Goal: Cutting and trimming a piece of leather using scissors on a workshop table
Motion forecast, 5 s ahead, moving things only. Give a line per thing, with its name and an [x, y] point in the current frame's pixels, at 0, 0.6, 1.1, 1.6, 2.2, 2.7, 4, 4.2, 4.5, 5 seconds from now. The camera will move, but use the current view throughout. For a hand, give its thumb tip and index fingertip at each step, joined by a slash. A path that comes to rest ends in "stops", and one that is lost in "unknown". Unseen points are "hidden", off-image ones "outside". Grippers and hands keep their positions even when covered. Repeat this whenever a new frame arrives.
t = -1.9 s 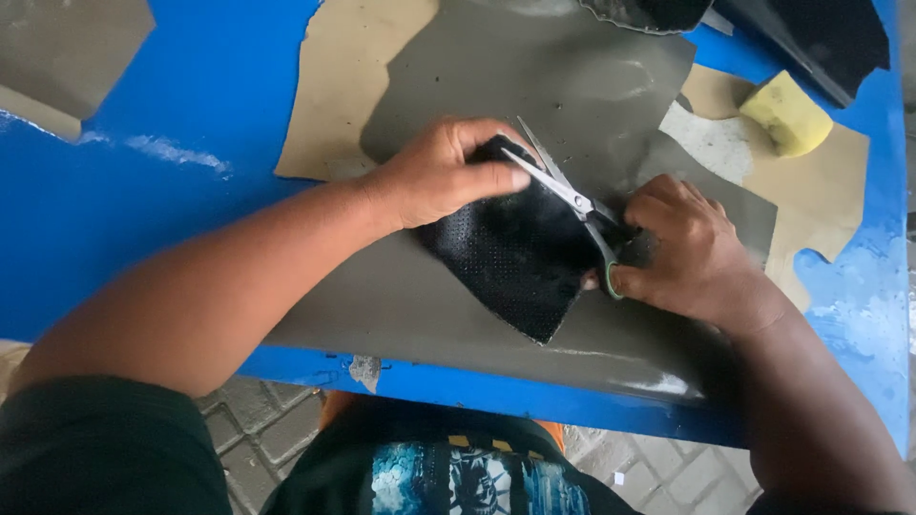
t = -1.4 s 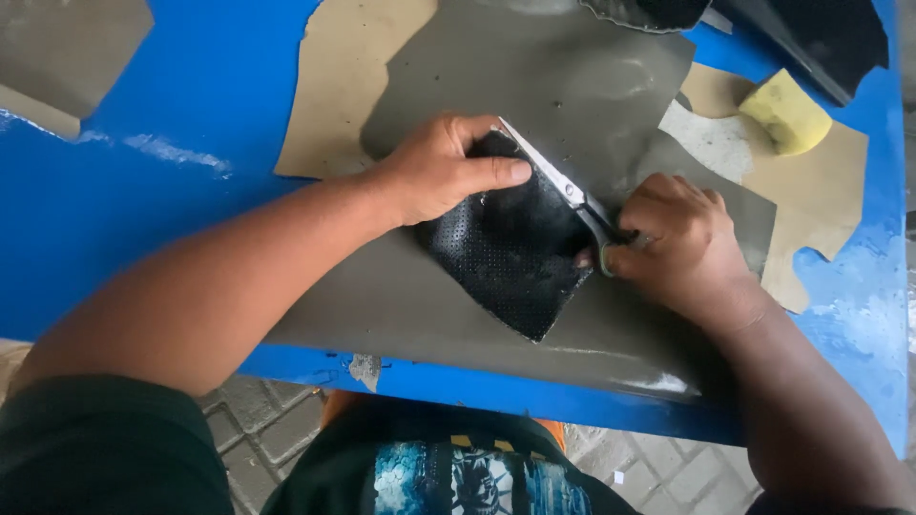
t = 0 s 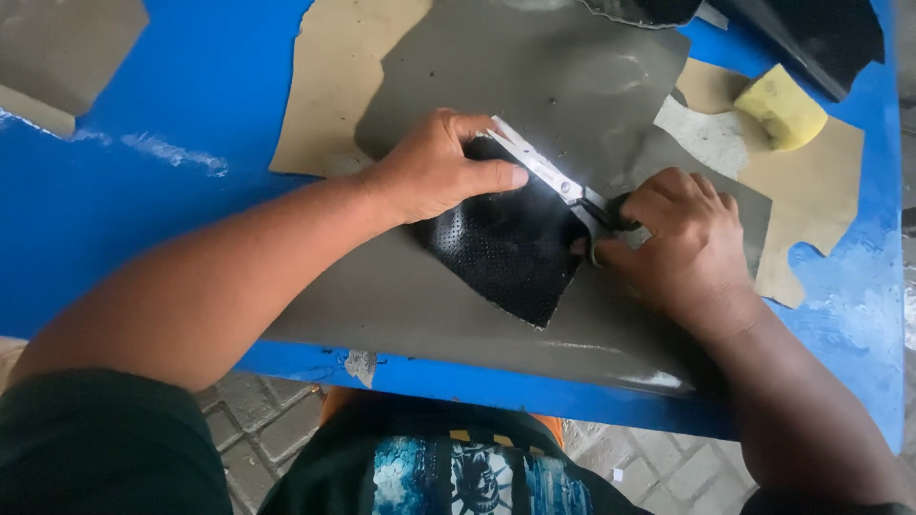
black perforated leather piece: [510, 236] [507, 233] [505, 238] [497, 265] [449, 250] [482, 202] [482, 238] [486, 231] [488, 225] [484, 222]
black-handled scissors: [572, 193] [568, 190] [605, 176] [574, 192] [575, 203] [623, 168] [574, 194] [601, 193] [596, 213] [579, 200]
left hand: [523, 177]/[531, 162] [515, 161]/[523, 157] [520, 166]/[518, 174] [512, 212]/[498, 184] [504, 219]/[463, 189] [508, 135]/[500, 140] [542, 198]/[537, 172] [524, 186]/[532, 163] [520, 174]/[522, 161] [522, 170]/[521, 154]
right hand: [614, 243]/[629, 223] [578, 243]/[636, 248] [611, 261]/[623, 220] [627, 241]/[647, 247] [625, 258]/[641, 240] [628, 252]/[653, 239] [576, 262]/[605, 247] [607, 275]/[617, 239] [614, 290]/[617, 245] [588, 278]/[623, 255]

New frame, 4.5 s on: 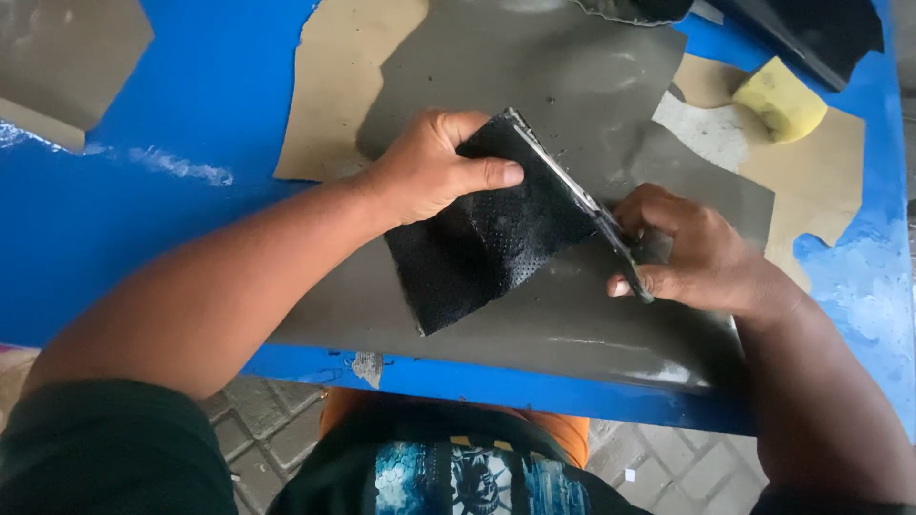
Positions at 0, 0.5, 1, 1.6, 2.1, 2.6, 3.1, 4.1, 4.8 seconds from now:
black perforated leather piece: [487, 226] [483, 222] [478, 228] [480, 239] [479, 191] [478, 185] [479, 183] [492, 217] [495, 240]
black-handled scissors: [594, 210] [577, 198] [567, 194] [565, 190] [622, 203] [620, 210] [625, 204] [601, 204] [585, 201]
left hand: [517, 175]/[518, 161] [518, 170]/[517, 155] [529, 175]/[524, 156] [528, 200]/[523, 166] [495, 129]/[490, 119] [493, 124]/[488, 113] [492, 121]/[495, 103] [513, 158]/[505, 152] [530, 191]/[529, 175]
right hand: [614, 287]/[617, 242] [588, 276]/[622, 252] [575, 275]/[602, 244] [575, 263]/[606, 247] [645, 276]/[652, 242] [647, 284]/[656, 253] [650, 280]/[659, 251] [616, 272]/[645, 256] [602, 276]/[634, 253]

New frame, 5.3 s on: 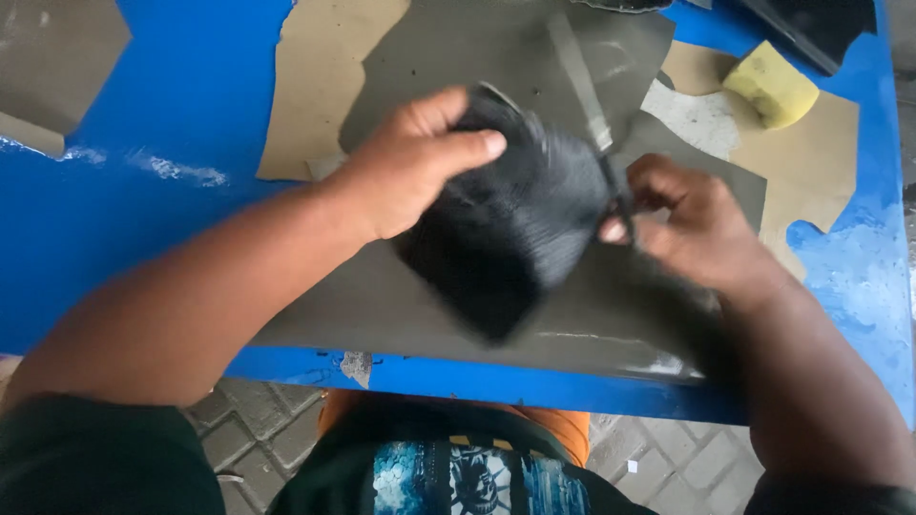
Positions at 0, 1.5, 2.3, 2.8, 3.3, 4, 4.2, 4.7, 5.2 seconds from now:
black perforated leather piece: [504, 215] [500, 220] [495, 227] [495, 233] [497, 237] [467, 239] [492, 264] [435, 208] [464, 203]
black-handled scissors: [603, 143] [573, 188] [561, 192] [561, 187] [554, 192] [583, 155] [582, 155] [579, 177] [567, 178]
left hand: [500, 145]/[512, 132] [504, 158]/[504, 149] [506, 163]/[511, 158] [502, 159]/[516, 169] [506, 162]/[441, 165] [442, 161]/[460, 144] [506, 210]/[506, 165] [495, 139]/[444, 149] [491, 118]/[485, 133]
right hand: [607, 232]/[620, 214] [612, 256]/[634, 235] [592, 251]/[625, 239] [592, 251]/[619, 234] [575, 271]/[612, 239] [590, 233]/[625, 222] [589, 231]/[627, 217] [592, 257]/[613, 216] [577, 260]/[614, 233]

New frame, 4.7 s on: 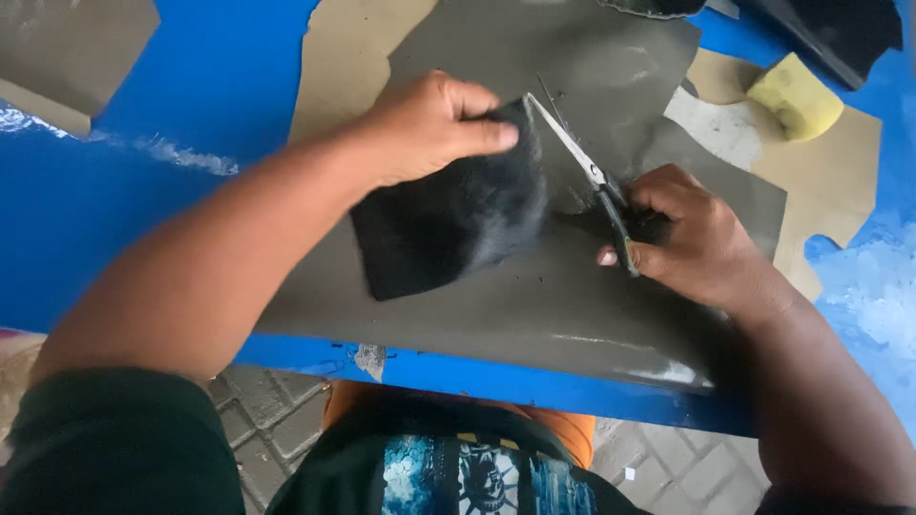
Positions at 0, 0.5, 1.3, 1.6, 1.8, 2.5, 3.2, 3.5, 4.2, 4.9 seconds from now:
black perforated leather piece: [452, 205] [482, 201] [482, 216] [483, 219] [485, 221] [455, 236] [482, 200] [483, 197] [484, 214] [484, 240]
black-handled scissors: [597, 179] [584, 180] [580, 183] [578, 187] [578, 184] [603, 170] [594, 196] [595, 189] [579, 184] [573, 183]
left hand: [515, 138]/[465, 146] [513, 116]/[506, 132] [525, 138]/[498, 157] [530, 150]/[504, 164] [534, 148]/[481, 161] [519, 197]/[520, 172] [518, 137]/[512, 142] [518, 133]/[516, 129] [527, 153]/[501, 162] [545, 187]/[548, 183]
right hand: [607, 260]/[630, 219] [592, 262]/[630, 237] [580, 264]/[621, 246] [578, 269]/[612, 244] [575, 263]/[610, 251] [591, 250]/[622, 234] [610, 283]/[643, 238] [615, 257]/[658, 244] [584, 259]/[624, 245] [578, 264]/[614, 242]

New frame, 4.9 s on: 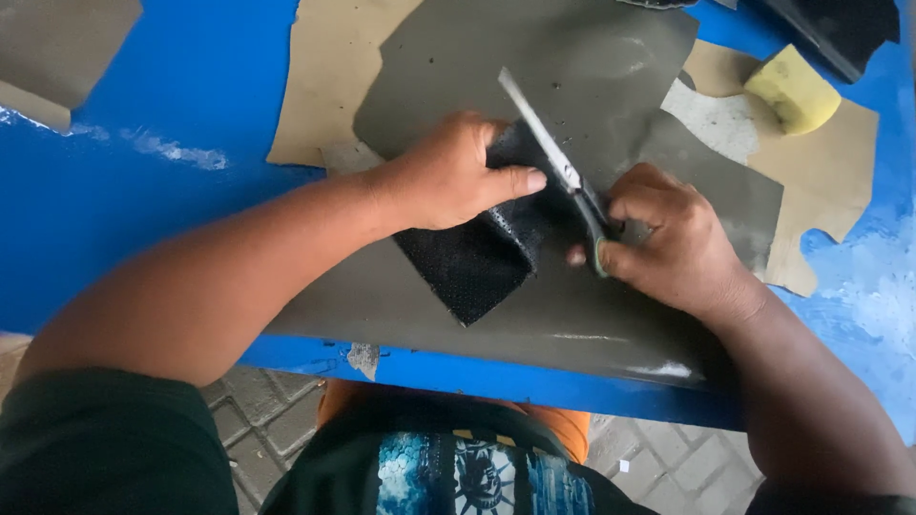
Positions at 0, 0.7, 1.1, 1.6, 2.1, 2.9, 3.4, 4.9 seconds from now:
black perforated leather piece: [481, 236] [491, 190] [486, 189] [486, 188] [489, 185] [492, 200] [492, 212] [517, 141]
black-handled scissors: [571, 179] [634, 215] [641, 215] [637, 215] [615, 195] [616, 205] [596, 205] [639, 146]
left hand: [543, 183]/[546, 178] [510, 149]/[520, 141] [507, 147]/[518, 135] [509, 141]/[516, 132] [509, 136]/[509, 132] [520, 118]/[513, 129] [533, 140]/[505, 156] [503, 99]/[507, 85]
right hand: [575, 261]/[612, 238] [655, 289]/[650, 243] [667, 289]/[658, 256] [660, 289]/[653, 257] [636, 273]/[653, 255] [620, 269]/[632, 245] [599, 274]/[626, 250] [619, 221]/[625, 206]

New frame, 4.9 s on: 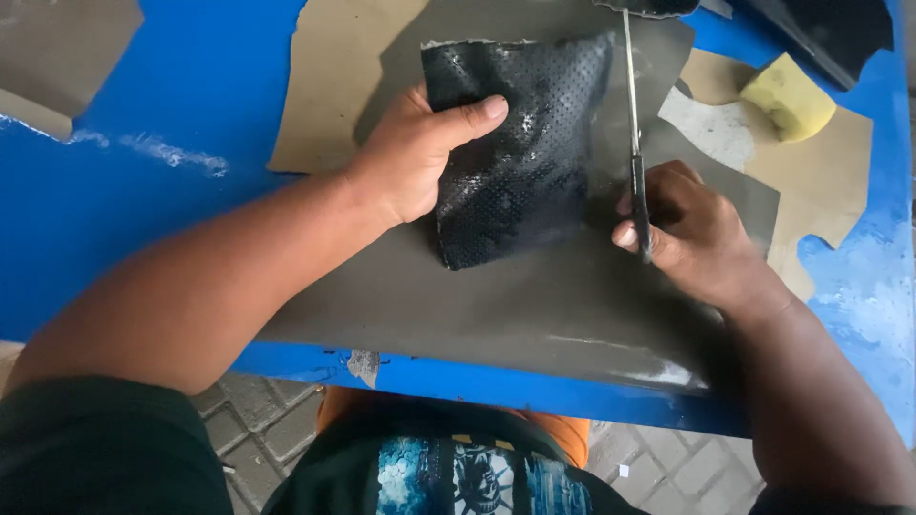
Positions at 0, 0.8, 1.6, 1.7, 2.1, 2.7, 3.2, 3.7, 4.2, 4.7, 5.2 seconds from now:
black perforated leather piece: [515, 150] [493, 177] [504, 197] [504, 198] [505, 204] [507, 207] [504, 192] [502, 194] [507, 197] [501, 145] [436, 178]
black-handled scissors: [635, 154] [593, 178] [580, 187] [582, 190] [577, 191] [592, 183] [579, 181] [575, 189] [578, 185] [612, 158] [591, 161]
left hand: [501, 109]/[505, 95] [522, 141]/[517, 134] [535, 142]/[483, 164] [536, 145]/[481, 165] [539, 155]/[519, 174] [546, 185]/[519, 187] [532, 147]/[498, 158] [532, 147]/[513, 153] [535, 154]/[501, 165] [468, 42]/[489, 46] [473, 184]/[490, 136]
right hand: [616, 228]/[622, 213] [590, 265]/[610, 218] [581, 270]/[596, 258] [581, 273]/[606, 254] [574, 280]/[603, 250] [584, 274]/[607, 231] [573, 259]/[613, 245] [575, 265]/[613, 235] [576, 258]/[613, 250] [593, 243]/[617, 235] [585, 243]/[619, 227]

